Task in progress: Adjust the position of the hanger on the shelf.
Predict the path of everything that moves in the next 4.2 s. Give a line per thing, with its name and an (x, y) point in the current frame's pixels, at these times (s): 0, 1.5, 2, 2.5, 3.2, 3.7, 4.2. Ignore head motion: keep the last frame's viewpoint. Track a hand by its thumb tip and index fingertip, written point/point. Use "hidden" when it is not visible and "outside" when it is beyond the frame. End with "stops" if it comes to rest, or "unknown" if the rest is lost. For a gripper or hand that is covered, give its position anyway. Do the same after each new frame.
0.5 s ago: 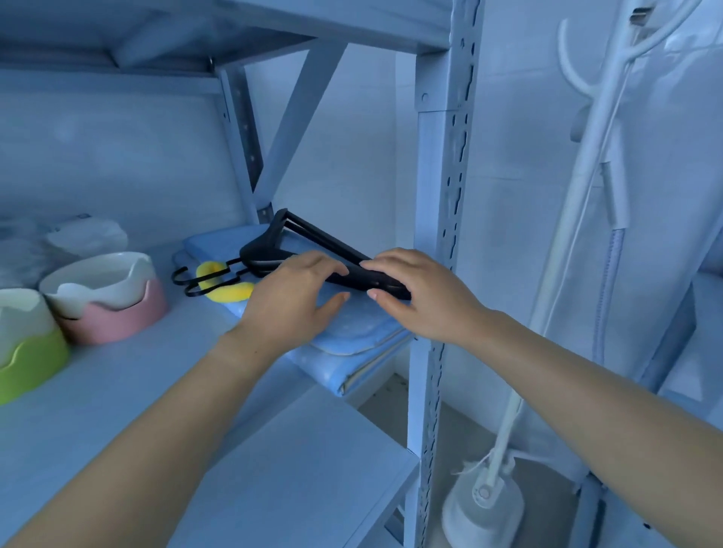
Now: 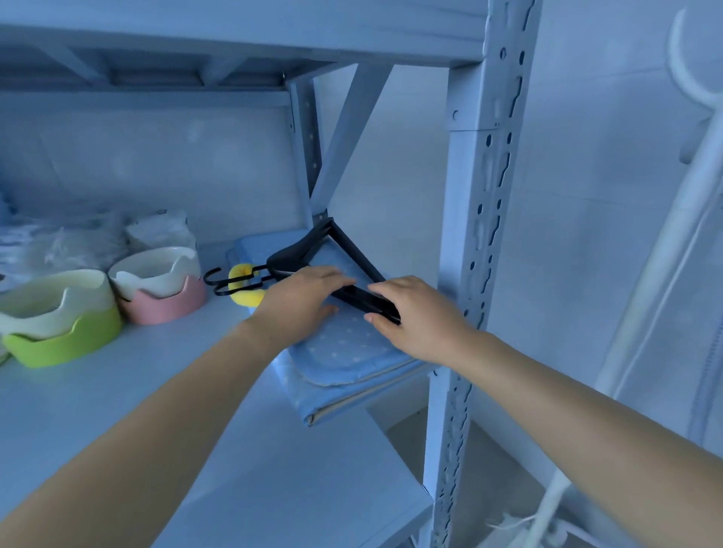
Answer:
bunch of black hangers: (320, 263) (335, 263) (326, 267) (337, 278) (327, 276) (319, 265) (308, 257)
folded blue polka-dot mat: (337, 333) (337, 333) (337, 333) (334, 319) (327, 313) (322, 306) (318, 314)
left hand: (337, 302)/(355, 275) (353, 294)/(363, 288) (347, 316)/(352, 266) (368, 351)/(367, 335) (370, 363)/(358, 335) (355, 346)/(345, 321) (321, 300)/(321, 287)
right hand: (364, 311)/(366, 282) (387, 313)/(379, 280) (378, 317)/(369, 282) (395, 340)/(392, 335) (389, 352)/(377, 328) (376, 341)/(366, 303) (352, 285)/(341, 263)

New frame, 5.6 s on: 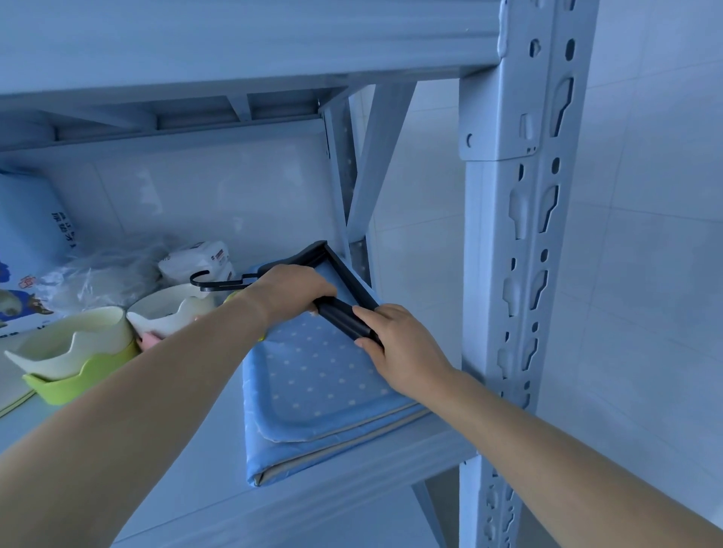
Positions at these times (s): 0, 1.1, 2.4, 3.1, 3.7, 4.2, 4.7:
bunch of black hangers: (311, 280) (300, 293) (298, 283) (297, 281) (292, 281) (291, 285) (278, 311)
folded blue polka-dot mat: (322, 367) (324, 362) (319, 329) (316, 326) (308, 324) (305, 332) (305, 332)
left hand: (315, 301)/(322, 304) (320, 373)/(323, 352) (328, 358)/(326, 340) (322, 352)/(323, 335) (322, 354)/(319, 338) (321, 351)/(315, 338) (278, 400)/(271, 371)
right hand: (356, 332)/(350, 297) (351, 347)/(346, 320) (351, 331)/(343, 319) (340, 330)/(336, 306) (342, 322)/(329, 298) (335, 337)/(330, 309) (327, 381)/(324, 339)

